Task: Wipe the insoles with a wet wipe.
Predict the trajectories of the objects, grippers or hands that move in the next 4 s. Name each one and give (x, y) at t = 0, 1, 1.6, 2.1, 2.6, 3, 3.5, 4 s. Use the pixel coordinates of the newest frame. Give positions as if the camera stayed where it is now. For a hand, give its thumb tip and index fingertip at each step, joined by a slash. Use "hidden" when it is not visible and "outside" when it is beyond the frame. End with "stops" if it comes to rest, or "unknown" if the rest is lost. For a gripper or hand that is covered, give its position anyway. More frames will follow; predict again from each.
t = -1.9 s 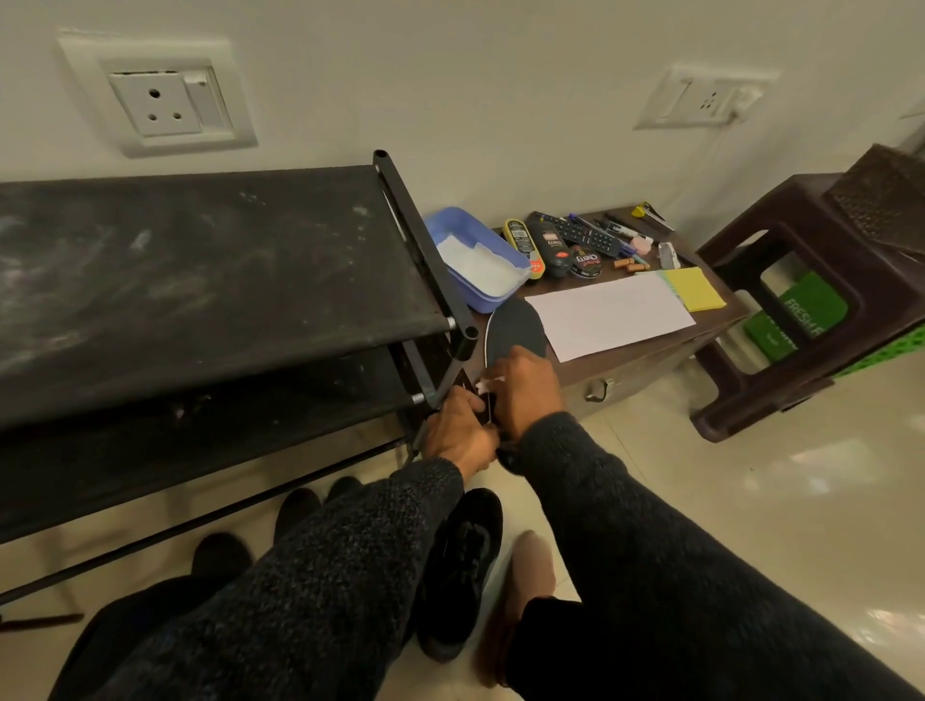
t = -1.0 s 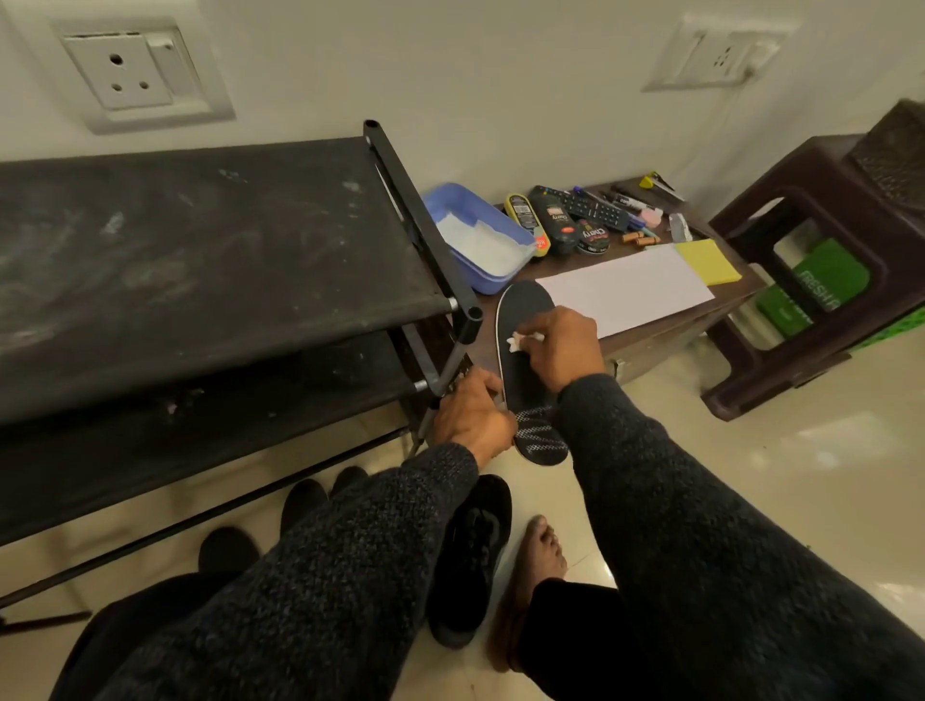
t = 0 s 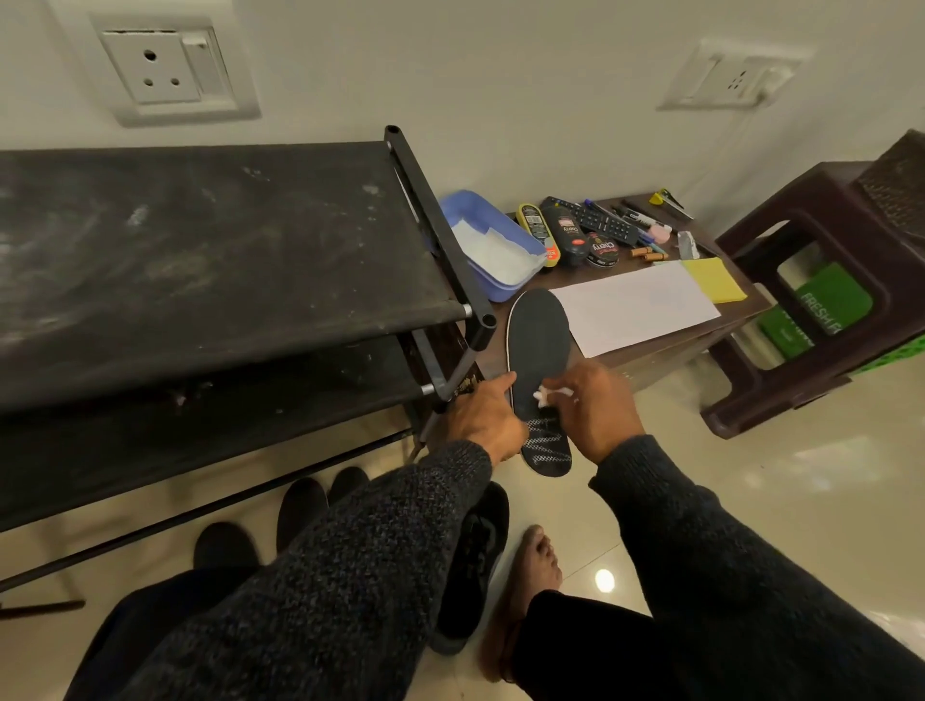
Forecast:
black insole with white heel print: (539, 379) (532, 387) (567, 406) (733, 568) (691, 688) (570, 558) (526, 439) (533, 396)
crumpled white wet wipe: (543, 395) (518, 309) (592, 394) (774, 530) outside outside (656, 442) (556, 417)
left hand: (515, 427)/(511, 365) (525, 420)/(514, 363) (557, 456)/(535, 384) (574, 462)/(530, 461) (508, 610)/(488, 555) (454, 613)/(441, 579) (493, 497)/(487, 476) (485, 428)/(507, 429)
right hand: (555, 394)/(548, 385) (530, 311)/(517, 300) (593, 396)/(591, 384) (784, 536)/(763, 496) outside/(924, 572) outside (668, 461)/(670, 435) (553, 415)/(557, 405)

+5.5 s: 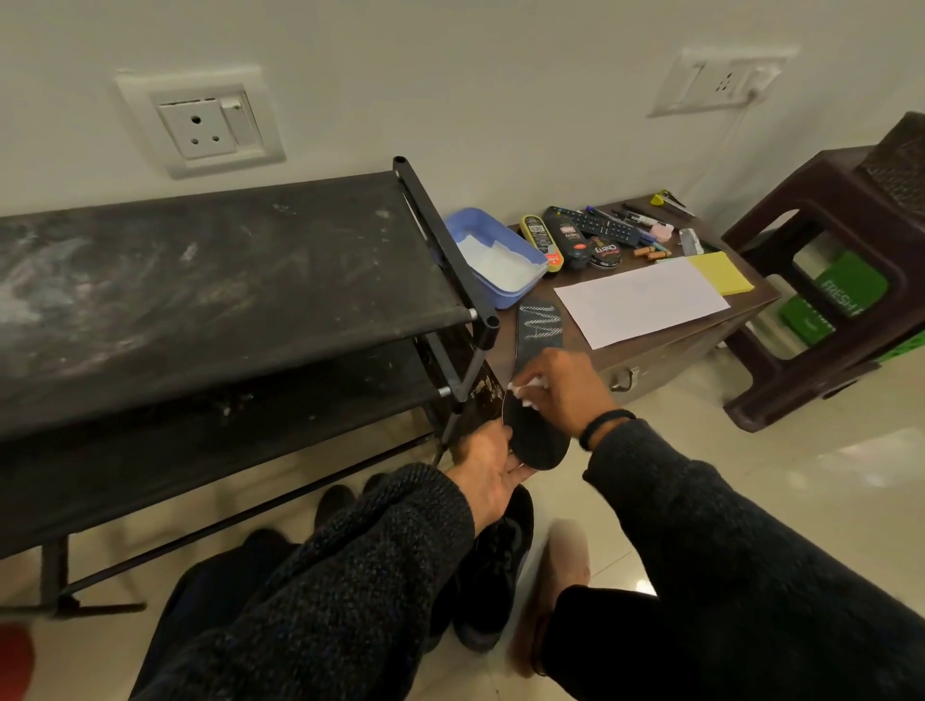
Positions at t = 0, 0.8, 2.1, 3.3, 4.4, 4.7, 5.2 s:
crumpled white wet wipe: (517, 390) (551, 355) (537, 320) (522, 305) (538, 299) (550, 337) (543, 300)
left hand: (502, 430)/(513, 424) (527, 405)/(532, 351) (530, 394)/(532, 357) (535, 394)/(534, 366) (535, 401)/(532, 369) (536, 394)/(530, 370) (533, 392)/(531, 370)
right hand: (523, 388)/(519, 384) (560, 362)/(553, 347) (545, 320)/(541, 312) (524, 306)/(520, 305) (543, 295)/(545, 295) (553, 334)/(553, 334) (548, 296)/(550, 295)

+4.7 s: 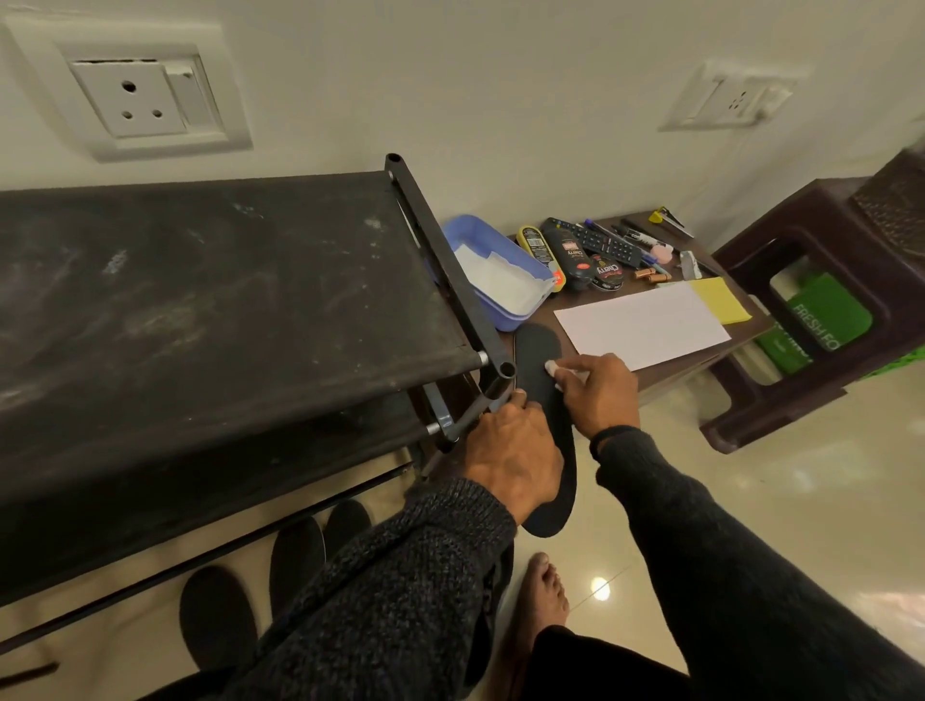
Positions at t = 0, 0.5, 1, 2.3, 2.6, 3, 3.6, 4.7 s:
black insole with white heel print: (551, 423) (550, 427) (554, 437) (546, 407) (564, 421) (561, 435) (564, 573) outside
crumpled white wet wipe: (552, 369) (543, 325) (521, 383) (509, 464) (526, 532) (618, 500) (661, 528) outside
left hand: (541, 442)/(533, 410) (539, 439)/(535, 410) (543, 438)/(531, 391) (518, 476)/(546, 468) (508, 459)/(550, 462) (546, 497)/(550, 475) (474, 635)/(510, 564) outside
right hand: (556, 366)/(555, 366) (550, 321)/(551, 319) (532, 381)/(522, 375) (524, 463)/(511, 461) (534, 525)/(517, 522) (630, 506)/(621, 496) (676, 548)/(661, 490) outside

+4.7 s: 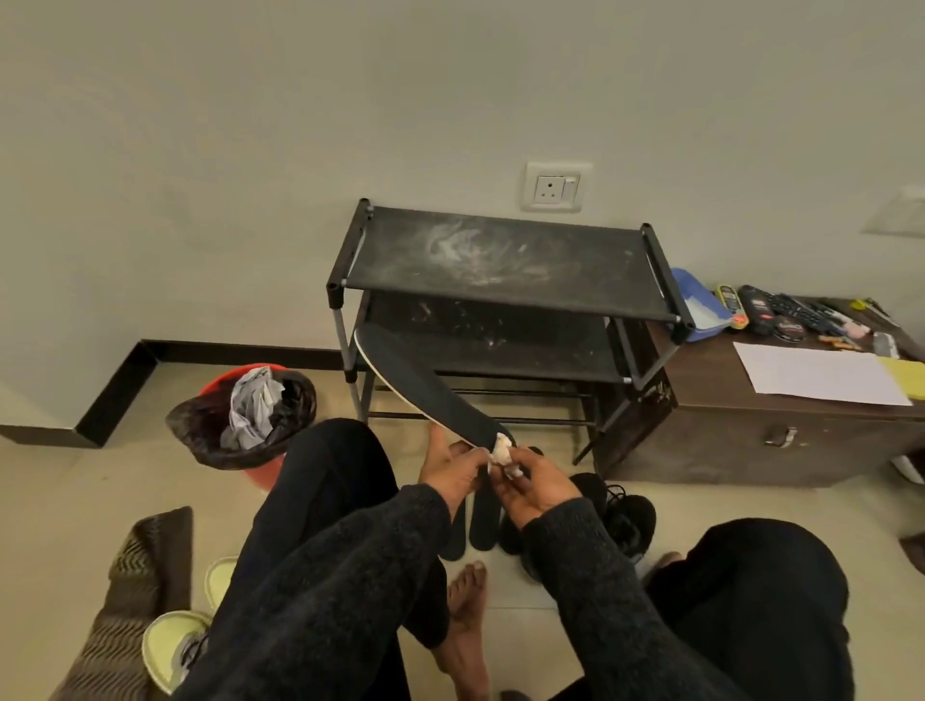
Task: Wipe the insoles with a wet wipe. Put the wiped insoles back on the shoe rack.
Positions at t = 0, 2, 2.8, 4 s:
black insole with white heel print: (426, 390) (407, 491) (410, 505) (410, 505)
crumpled white wet wipe: (502, 449) (496, 496) (573, 395) (697, 367)
left hand: (491, 460)/(462, 415) (406, 471)/(390, 476) (557, 398)/(563, 391) (632, 372)/(628, 368)
right hand: (503, 456)/(497, 448) (496, 486)/(496, 485) (588, 410)/(584, 405) (706, 386)/(704, 389)

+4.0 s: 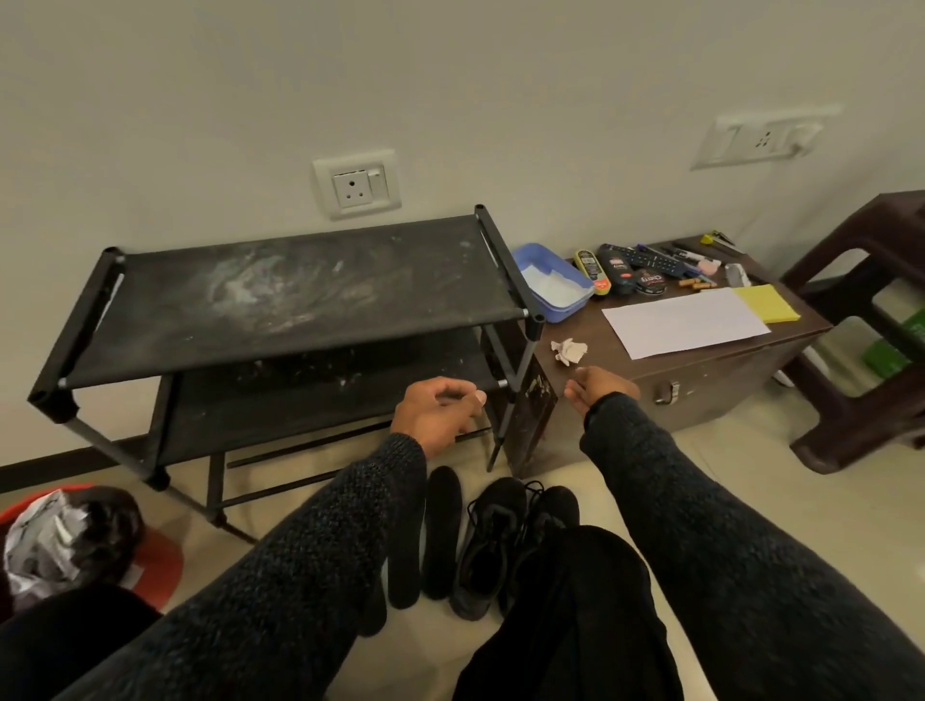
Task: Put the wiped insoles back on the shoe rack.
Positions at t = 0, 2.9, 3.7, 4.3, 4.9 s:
black insole: (406, 552) (364, 498) (355, 556) (396, 399) (411, 387)
black insole: (441, 532) (422, 511) (446, 494) (483, 375) (472, 369)
left hand: (482, 395)/(478, 390) (357, 526)/(361, 524) (314, 607)/(321, 596) (380, 446)/(379, 432) (407, 422)/(398, 407)
right hand: (576, 374)/(577, 376) (424, 509)/(418, 513) (444, 514)/(444, 522) (486, 421)/(491, 424) (488, 398)/(491, 397)

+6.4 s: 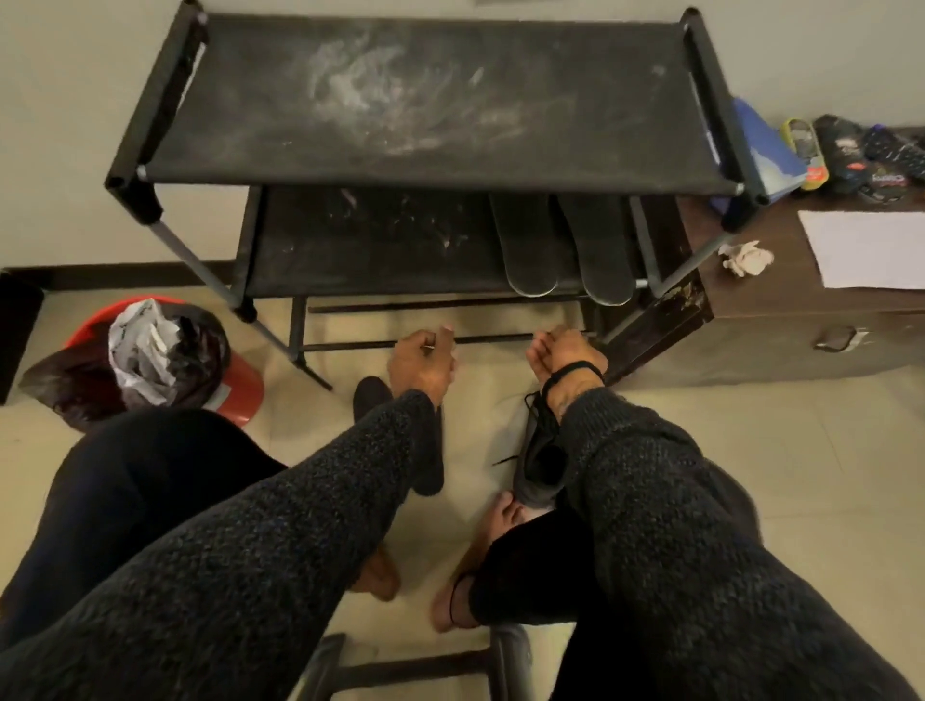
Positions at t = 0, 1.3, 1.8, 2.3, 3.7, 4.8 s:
black insole with white heel print: (371, 397) (380, 432) (387, 436) (392, 440) (325, 456) (221, 273)
black insole: (431, 455) (429, 421) (435, 414) (442, 411) (435, 424) (400, 267)
left hand: (445, 324)/(453, 351) (383, 480)/(331, 462) unknown
right hand: (558, 334)/(547, 334) (436, 480)/(440, 481) (460, 462)/(457, 463) (458, 476)/(462, 466) (441, 456)/(450, 447) (411, 357)/(422, 336)

